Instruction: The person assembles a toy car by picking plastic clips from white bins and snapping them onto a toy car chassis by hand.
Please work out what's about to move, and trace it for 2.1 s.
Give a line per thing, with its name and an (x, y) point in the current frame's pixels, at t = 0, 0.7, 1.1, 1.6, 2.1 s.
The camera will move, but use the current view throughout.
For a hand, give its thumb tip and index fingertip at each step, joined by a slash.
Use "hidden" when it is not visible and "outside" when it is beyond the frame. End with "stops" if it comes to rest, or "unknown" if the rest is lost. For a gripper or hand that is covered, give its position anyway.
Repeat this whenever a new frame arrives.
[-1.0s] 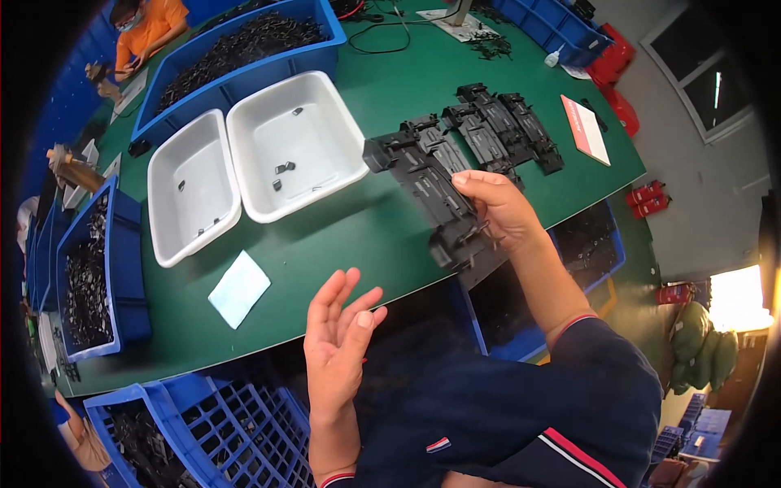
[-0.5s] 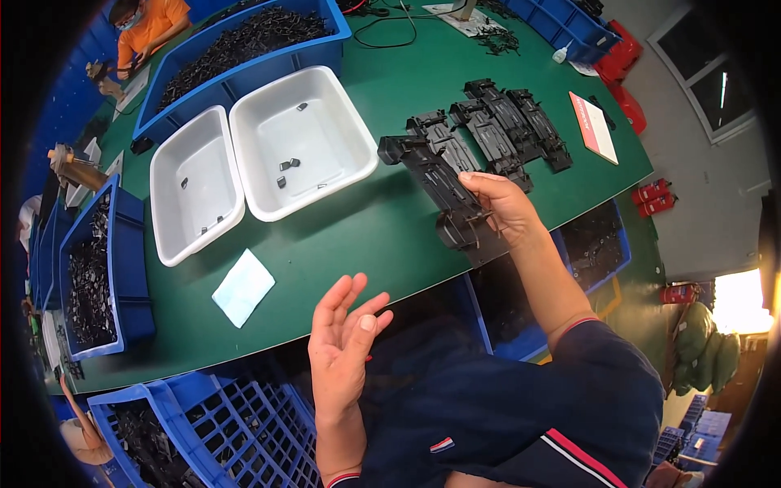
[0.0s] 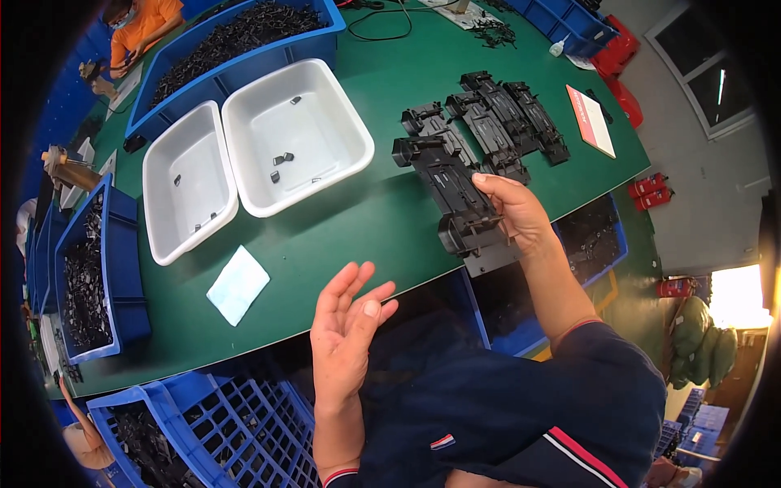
black plastic toy car chassis: (455, 199) (445, 251) (437, 249) (433, 183) (428, 169)
left hand: (370, 300)/(354, 266) (412, 265)/(385, 220) (406, 268)/(377, 223) (396, 290)/(372, 252) (384, 291)/(363, 259)
right hand: (479, 178)/(464, 181) (468, 219)/(459, 224) (460, 221)/(457, 221) (449, 163)/(447, 167) (444, 148)/(443, 152)

